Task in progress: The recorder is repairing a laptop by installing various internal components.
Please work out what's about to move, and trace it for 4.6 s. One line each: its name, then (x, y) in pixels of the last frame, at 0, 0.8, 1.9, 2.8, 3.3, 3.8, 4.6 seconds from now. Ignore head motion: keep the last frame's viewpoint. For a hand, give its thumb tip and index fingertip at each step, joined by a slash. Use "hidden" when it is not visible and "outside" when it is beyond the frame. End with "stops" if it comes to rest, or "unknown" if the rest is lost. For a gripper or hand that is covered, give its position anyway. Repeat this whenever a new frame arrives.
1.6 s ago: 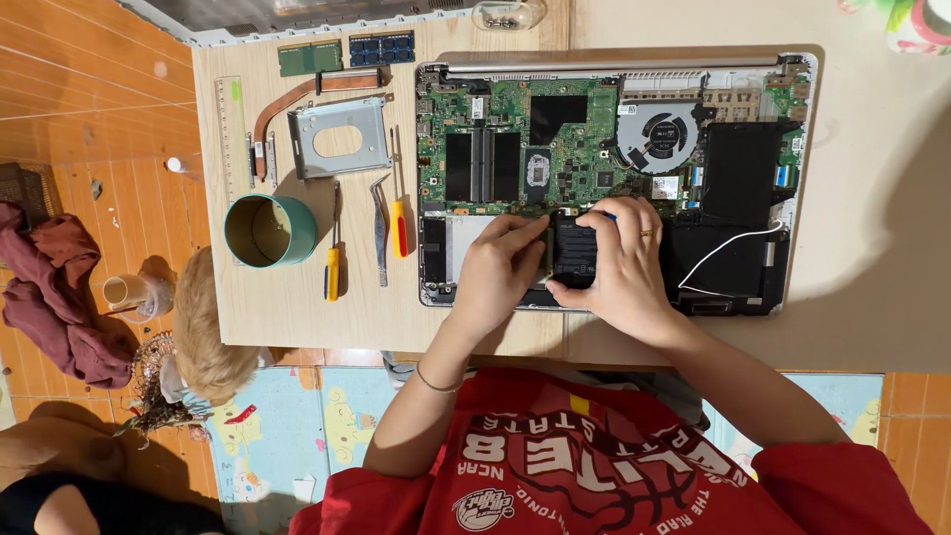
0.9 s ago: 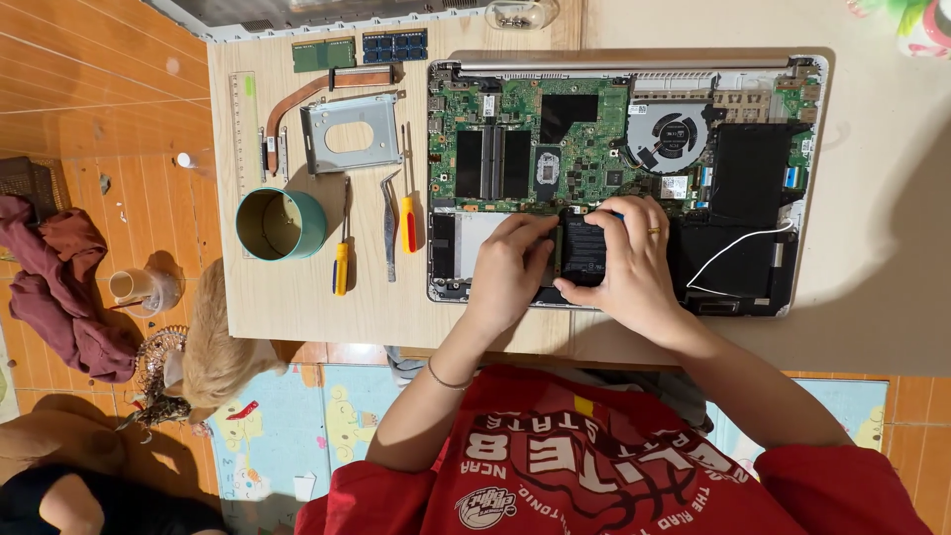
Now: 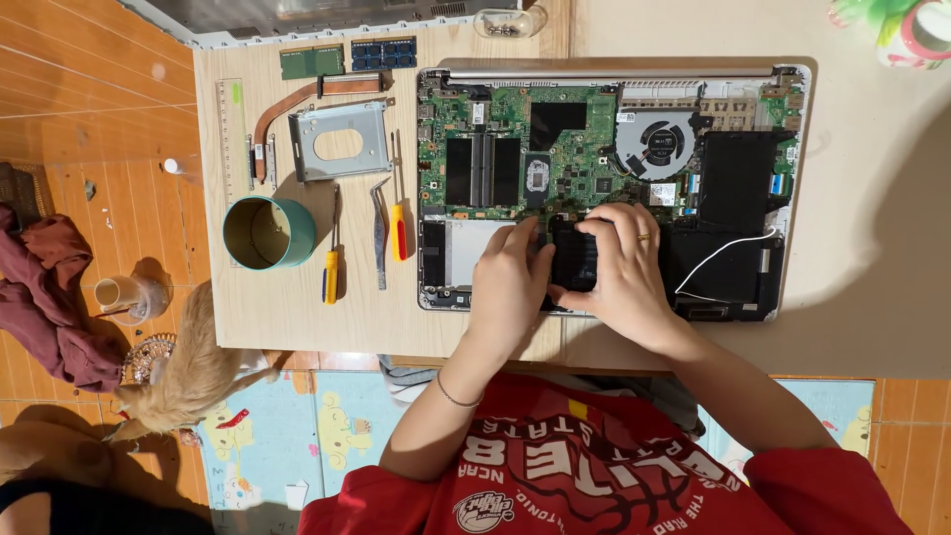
left hand: (546, 246)/(532, 220) (540, 244)/(527, 225) (549, 249)/(545, 221) (545, 281)/(549, 217) (548, 280)/(545, 233) (551, 273)/(546, 236) (546, 267)/(539, 237)
right hand: (555, 289)/(585, 225) (553, 288)/(586, 226) (555, 289)/(581, 218) (564, 278)/(571, 224) (566, 278)/(572, 224) (560, 293)/(574, 225) (557, 294)/(566, 226)

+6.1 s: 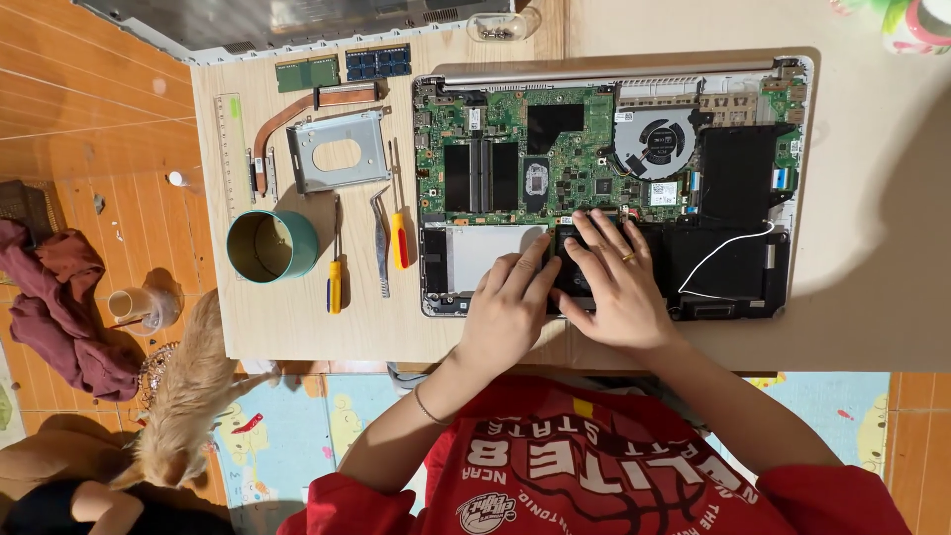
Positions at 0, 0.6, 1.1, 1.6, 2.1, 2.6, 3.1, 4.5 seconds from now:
left hand: (548, 297)/(553, 257) (542, 294)/(547, 253) (549, 293)/(544, 253) (545, 293)/(547, 253) (542, 288)/(548, 253) (543, 283)/(545, 256) (531, 282)/(543, 254) (541, 307)/(536, 272)
right hand: (560, 294)/(570, 244) (571, 262)/(576, 216) (568, 226)/(566, 217) (576, 227)/(578, 214) (576, 224)/(567, 213) (561, 277)/(562, 224) (559, 286)/(567, 218) (563, 286)/(560, 220)

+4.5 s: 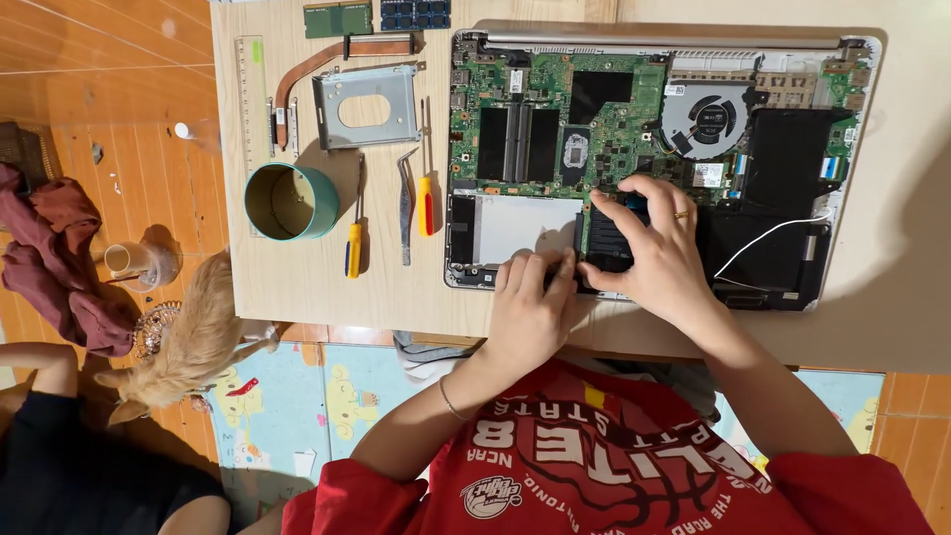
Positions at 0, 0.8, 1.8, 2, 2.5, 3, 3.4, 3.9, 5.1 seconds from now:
silver metal drive bracket: (366, 107) (368, 119) (519, 229) stops
left hand: (569, 288)/(568, 251) (324, 117)/(315, 111) (475, 218)/(467, 203) (476, 220)/(468, 207) (491, 237)/(466, 183) (491, 236)/(482, 186) (512, 254)/(481, 207) (578, 306)/(564, 239) (571, 310)/(569, 257)

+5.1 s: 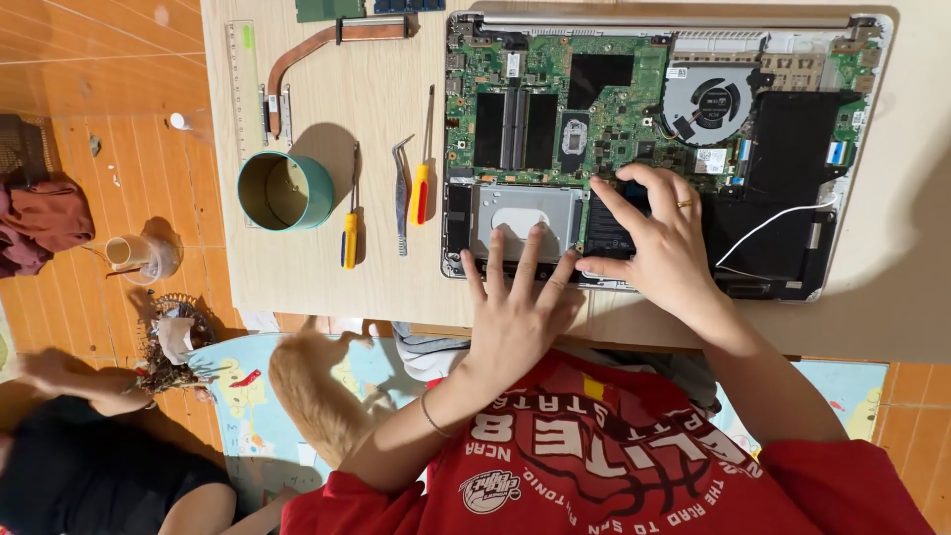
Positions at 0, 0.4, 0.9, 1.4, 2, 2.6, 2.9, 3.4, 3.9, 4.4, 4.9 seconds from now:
opened laptop: (657, 153) (657, 153) (657, 153) (657, 153) (657, 153) (657, 153) (645, 165) (626, 159) stops
left hand: (573, 302)/(570, 248) (572, 303)/(567, 249) (574, 305)/(568, 249) (574, 307)/(569, 251) (547, 301)/(513, 244) (498, 286)/(433, 244) (504, 280)/(440, 238) (511, 277)/(473, 231) (673, 211)/(706, 166) (661, 191)/(701, 171) (692, 187)/(717, 140)
right hand: (577, 266)/(596, 185) (576, 263)/(596, 184) (577, 265)/(590, 188) (578, 264)/(587, 194) (575, 268)/(589, 197) (900, 276)/(922, 247) (824, 257)/(852, 234) (842, 237)/(885, 214) (776, 147)/(775, 127) (748, 164)/(748, 153) (734, 176)/(733, 164)

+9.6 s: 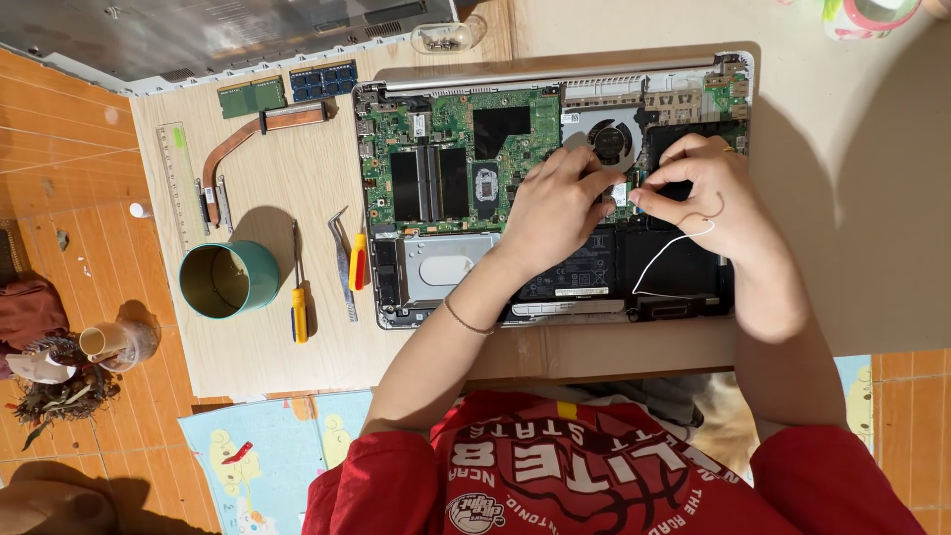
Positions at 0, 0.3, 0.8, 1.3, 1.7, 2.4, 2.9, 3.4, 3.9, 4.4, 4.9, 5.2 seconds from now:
white antenna wire: (670, 244) (670, 244) (669, 244) (670, 243) (669, 241) (671, 241) (671, 242) (670, 243) (672, 244) (669, 243) (648, 237) (629, 238)
left hand: (610, 209)/(618, 180) (609, 208)/(619, 179) (610, 209)/(619, 180) (610, 209)/(618, 180) (610, 208)/(618, 178) (612, 208)/(618, 178) (612, 209)/(619, 179) (611, 210)/(618, 179) (611, 209)/(619, 179) (613, 208)/(620, 179) (631, 210)/(637, 176) (630, 269)/(634, 256)
right hand: (633, 200)/(648, 183) (633, 201)/(647, 184) (636, 200)/(647, 185) (633, 201)/(646, 184) (632, 201)/(648, 184) (632, 204)/(643, 188) (636, 202)/(641, 187) (632, 198)/(642, 186) (647, 203)/(649, 187) (731, 231)/(711, 208) (685, 207)/(681, 193) (670, 240)/(667, 223)

